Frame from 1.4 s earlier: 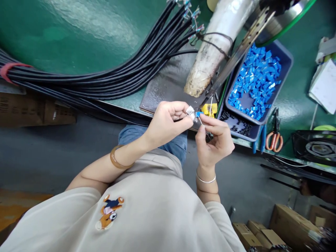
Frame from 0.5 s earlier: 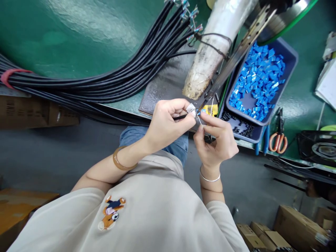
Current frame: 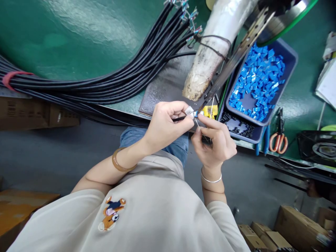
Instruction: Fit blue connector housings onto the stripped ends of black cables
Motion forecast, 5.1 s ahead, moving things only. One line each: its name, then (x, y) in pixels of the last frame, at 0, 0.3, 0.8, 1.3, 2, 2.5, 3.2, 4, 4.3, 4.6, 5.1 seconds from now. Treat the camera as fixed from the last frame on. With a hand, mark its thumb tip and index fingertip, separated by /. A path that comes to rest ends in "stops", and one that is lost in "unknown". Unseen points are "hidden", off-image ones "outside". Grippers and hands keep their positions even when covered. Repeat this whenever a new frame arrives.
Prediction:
black cable: (178, 119) (177, 120) (178, 118) (180, 122) (177, 125) (176, 125) (178, 118) (177, 123) (175, 126) (174, 126) (175, 121)
blue connector housing: (197, 113) (199, 116) (201, 115) (200, 121) (194, 125) (194, 125) (199, 117) (198, 121) (195, 125) (195, 122) (196, 118)
thin silver solder wire: (212, 107) (211, 109) (212, 109) (209, 107) (209, 110) (210, 110) (212, 106) (211, 108) (207, 112) (206, 114) (208, 107)
left hand: (189, 119)/(185, 125) (192, 119)/(186, 124) (195, 117)/(189, 122) (196, 123)/(190, 128) (191, 127)/(186, 131) (191, 126)/(185, 130) (193, 117)/(191, 120) (194, 125)/(190, 126) (193, 129)/(188, 129) (191, 127)/(187, 127) (193, 119)/(187, 125)
right hand: (197, 128)/(197, 133) (199, 127)/(201, 133) (200, 126)/(200, 130) (203, 125)/(204, 125) (198, 128)/(196, 130) (197, 128)/(196, 130) (200, 124)/(201, 128) (200, 125)/(201, 127) (199, 131)/(199, 132) (192, 133)/(193, 134) (197, 127)/(197, 127)

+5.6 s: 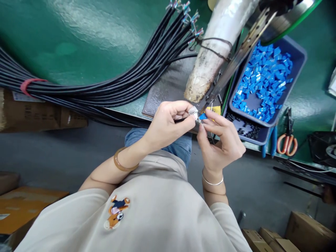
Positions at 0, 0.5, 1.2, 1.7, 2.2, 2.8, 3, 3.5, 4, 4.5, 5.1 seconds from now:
black cable: (180, 120) (180, 121) (177, 128) (175, 133) (177, 134) (175, 138) (175, 135) (180, 134) (178, 131) (178, 132) (176, 129)
blue connector housing: (203, 117) (202, 117) (198, 125) (198, 132) (202, 134) (201, 134) (200, 134) (201, 130) (201, 125) (201, 127) (199, 126)
thin silver solder wire: (212, 106) (212, 107) (212, 111) (216, 112) (218, 113) (210, 114) (210, 114) (218, 121) (220, 119) (217, 117) (218, 115)
left hand: (197, 118)/(192, 124) (197, 120)/(191, 124) (195, 127)/(190, 129) (193, 136)/(188, 137) (193, 138)/(191, 135) (189, 143)/(187, 139) (189, 139)/(190, 137) (193, 136)/(189, 140) (192, 132)/(190, 137) stops
right hand: (202, 127)/(202, 127) (201, 126)/(202, 128) (199, 131)/(201, 134) (199, 137)/(201, 141) (205, 139)/(206, 141) (209, 137)/(213, 138) (203, 131)/(206, 135) (204, 139)/(201, 131) (200, 143)/(195, 134) (199, 140)/(195, 131) (211, 138)/(217, 135)

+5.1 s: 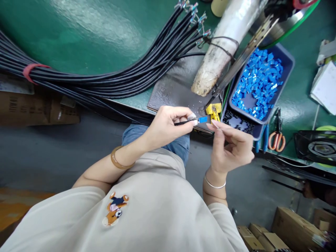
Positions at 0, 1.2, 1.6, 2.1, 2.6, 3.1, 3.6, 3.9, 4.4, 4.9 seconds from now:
black cable: (182, 122) (181, 125) (183, 119) (186, 114) stops
blue connector housing: (203, 120) (203, 119) (205, 116) (207, 111) (207, 112) (207, 111) (205, 113) (204, 112) (207, 110) (205, 112)
thin silver solder wire: (222, 109) (222, 109) (216, 103) (217, 102) (219, 99) (217, 101) (218, 102) (216, 102) (207, 116) (218, 101)
left hand: (197, 124)/(194, 127) (196, 125)/(193, 128) (198, 118)/(193, 123) (199, 113)/(195, 118) (200, 112)/(196, 118) (199, 112)/(196, 117) (199, 114)/(194, 120) (202, 115)/(195, 121) (201, 114)/(196, 115) (200, 115)/(196, 117)
right hand: (214, 130)/(222, 126) (216, 134)/(220, 127) (204, 128)/(206, 130) (209, 123)/(211, 128) (208, 125)/(210, 128) (207, 124)/(208, 125) (205, 126)/(208, 129) (206, 126)/(208, 128) (206, 122)/(208, 123) (205, 125)/(207, 126)

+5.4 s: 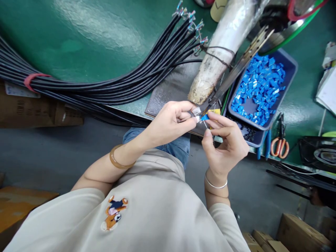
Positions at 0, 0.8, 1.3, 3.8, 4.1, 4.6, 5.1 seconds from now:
black cable: (183, 120) (180, 124) (182, 120) (160, 67) hidden hidden hidden
thin silver solder wire: (206, 125) (214, 110) (202, 121) (240, 126) (253, 103) (252, 105) (250, 107)
left hand: (198, 120)/(196, 123) (195, 125)/(192, 129) (195, 120)/(197, 124) (166, 86)/(164, 83) (164, 89)/(166, 90) (162, 111)/(173, 105) (166, 65)/(167, 63)
right hand: (204, 132)/(207, 134) (202, 133)/(204, 135) (203, 129)/(204, 130) (241, 130)/(244, 135) (237, 130)/(241, 135) unknown

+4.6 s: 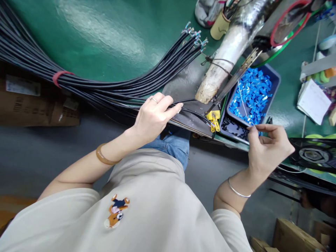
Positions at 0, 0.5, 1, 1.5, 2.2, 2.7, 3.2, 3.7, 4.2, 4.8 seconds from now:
thin silver solder wire: (246, 107) (245, 108) (242, 108) (237, 116) (204, 116) (204, 114) (209, 118) (232, 114) (255, 95) (251, 88)
black cable: hidden hidden (181, 114) (192, 135) (187, 129) (187, 129) (183, 123) (184, 130) (184, 148) (167, 113)
left hand: (172, 109)/(181, 104) (176, 71)/(176, 69) (184, 115)/(182, 113) (202, 139)/(204, 142) (203, 129)/(190, 139) (203, 129)/(189, 139) (195, 123)/(188, 129) (194, 133)/(187, 137) (194, 156)/(200, 159) (177, 101)/(185, 99)

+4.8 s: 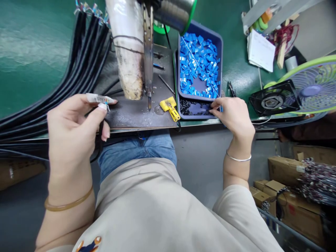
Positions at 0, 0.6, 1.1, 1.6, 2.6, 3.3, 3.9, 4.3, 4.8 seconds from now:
thin silver solder wire: (195, 60) (190, 62) (181, 76) (187, 73) (189, 74) (153, 114) hidden hidden hidden
black cable: (100, 130) (144, 166) (119, 136) (125, 138) (129, 137) (133, 132) (137, 131) (138, 131) (144, 132)
small black sleeve: hidden hidden hidden hidden hidden (155, 126) (153, 126) (150, 125) (149, 130)
left hand: (107, 110)/(115, 103) (158, 171)/(160, 176) (131, 135)/(130, 136) (140, 135)/(140, 138) (145, 135)/(143, 138) (151, 130)/(145, 133) (151, 129)/(145, 134) (149, 129)/(146, 134) (150, 135)/(144, 131)
right hand: (212, 109)/(210, 108) (209, 108)/(207, 110) (196, 111)/(196, 112) (205, 110)/(203, 109) (207, 108)/(205, 109) (157, 124)/(156, 123) (154, 126)/(153, 124) (153, 127)/(152, 124) (153, 130)/(150, 129)

